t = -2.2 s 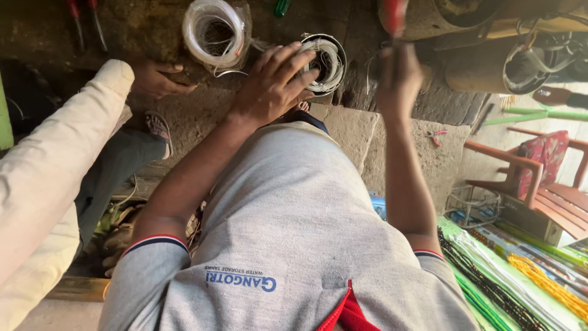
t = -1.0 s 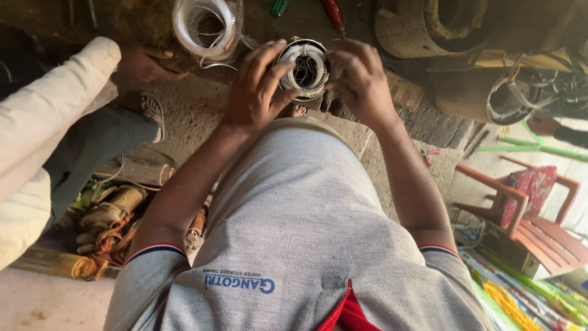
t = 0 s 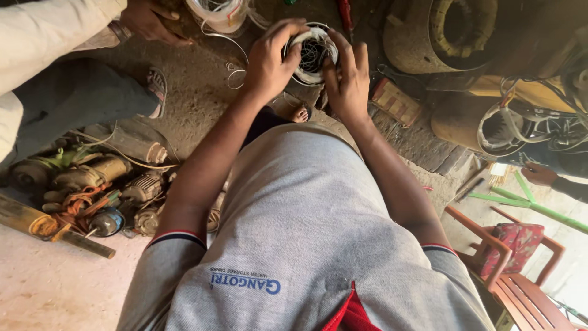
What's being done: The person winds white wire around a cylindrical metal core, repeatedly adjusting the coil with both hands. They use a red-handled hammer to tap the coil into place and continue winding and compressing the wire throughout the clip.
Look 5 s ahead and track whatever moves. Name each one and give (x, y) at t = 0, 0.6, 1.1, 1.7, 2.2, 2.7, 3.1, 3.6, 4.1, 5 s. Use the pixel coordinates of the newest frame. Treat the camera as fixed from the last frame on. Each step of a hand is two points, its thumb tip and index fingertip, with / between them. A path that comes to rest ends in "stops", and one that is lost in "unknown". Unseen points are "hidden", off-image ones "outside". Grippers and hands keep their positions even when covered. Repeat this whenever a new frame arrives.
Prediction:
cylindrical metal motor core with white wire winding: (311, 55) (317, 53) (316, 51) (308, 34) (313, 40) (315, 32) (322, 40) (332, 2) stops
clear plastic strip: hidden hidden hidden hidden hidden (368, 51) (398, 147) (335, 96) (421, 82) outside
left hand: (299, 45)/(304, 27) (308, 53)/(312, 28) (318, 82)/(303, 70) (270, 59)/(271, 38) (250, 50)/(253, 33) (308, 62)/(310, 32) (316, 80)/(309, 41) (349, 26)/outside (348, 65)/(376, 36) outside
right hand: (331, 62)/(334, 33) (324, 82)/(326, 60) (327, 82)/(328, 62) (316, 44)/(321, 37) (324, 51)/(325, 50) (383, 91)/(373, 87) (393, 277)/(400, 262) (313, 70)/(344, 39) (344, 110)/(406, 61) (410, 150)/(437, 134)

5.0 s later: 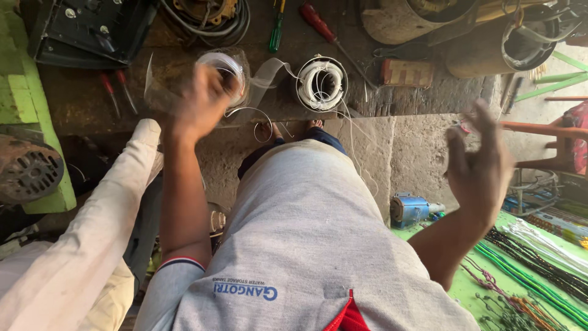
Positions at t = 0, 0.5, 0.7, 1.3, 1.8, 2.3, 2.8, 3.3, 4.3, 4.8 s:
clear plastic strip: (221, 85) (210, 60) hidden hidden hidden hidden hidden hidden hidden hidden
left hand: (245, 81)/(217, 75) (333, 62)/(349, 46) (337, 39)/(340, 28) (317, 77)/(310, 74) (308, 97)/(305, 90) (314, 108)/(325, 102) (323, 114)/(333, 103) (334, 71)/(336, 58) (331, 61)/(328, 54) (324, 66)/(329, 58)
right hand: (457, 133)/(476, 106) (360, 87)/(357, 79) (348, 109)/(349, 113) (322, 109)/(325, 86) (351, 99)/(355, 95) (372, 99)/(370, 90) (362, 58)/(366, 50) (343, 62)/(347, 52) (342, 85)/(346, 69) (340, 88)/(345, 70)

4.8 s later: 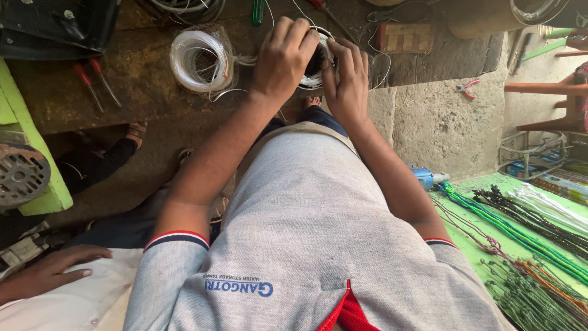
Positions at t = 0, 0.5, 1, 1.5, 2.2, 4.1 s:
cylindrical metal motor core with white wire winding: (315, 61) (317, 62) (308, 52) (309, 60) (304, 63) (326, 73)
left hand: (308, 39)/(314, 30) (311, 42)/(310, 39) (316, 82)/(301, 67) (309, 87)/(299, 75) (304, 88)/(298, 79) (247, 62)/(248, 79)
right hand: (329, 63)/(332, 42) (332, 60)/(332, 41) (323, 56)/(314, 40) (324, 81)/(318, 63) (321, 86)/(320, 75) (461, 177)/(441, 136)

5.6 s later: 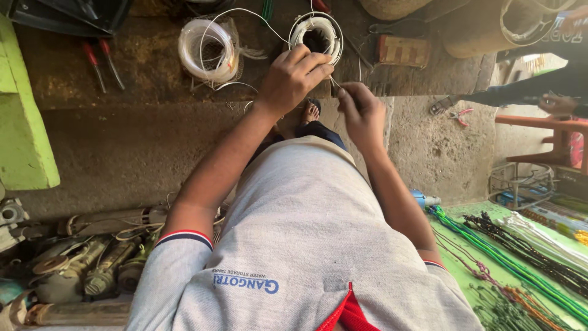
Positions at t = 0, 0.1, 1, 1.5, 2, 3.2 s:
left hand: (322, 75)/(329, 67) (321, 77)/(327, 69) (323, 75)/(322, 67) (321, 71)/(323, 64) (324, 74)/(323, 65) (285, 107)/(289, 96)
right hand: (342, 91)/(340, 85) (340, 95)/(334, 95) (329, 109)/(330, 103) (327, 100)/(330, 97) (334, 103)/(337, 94) (358, 102)/(356, 99)

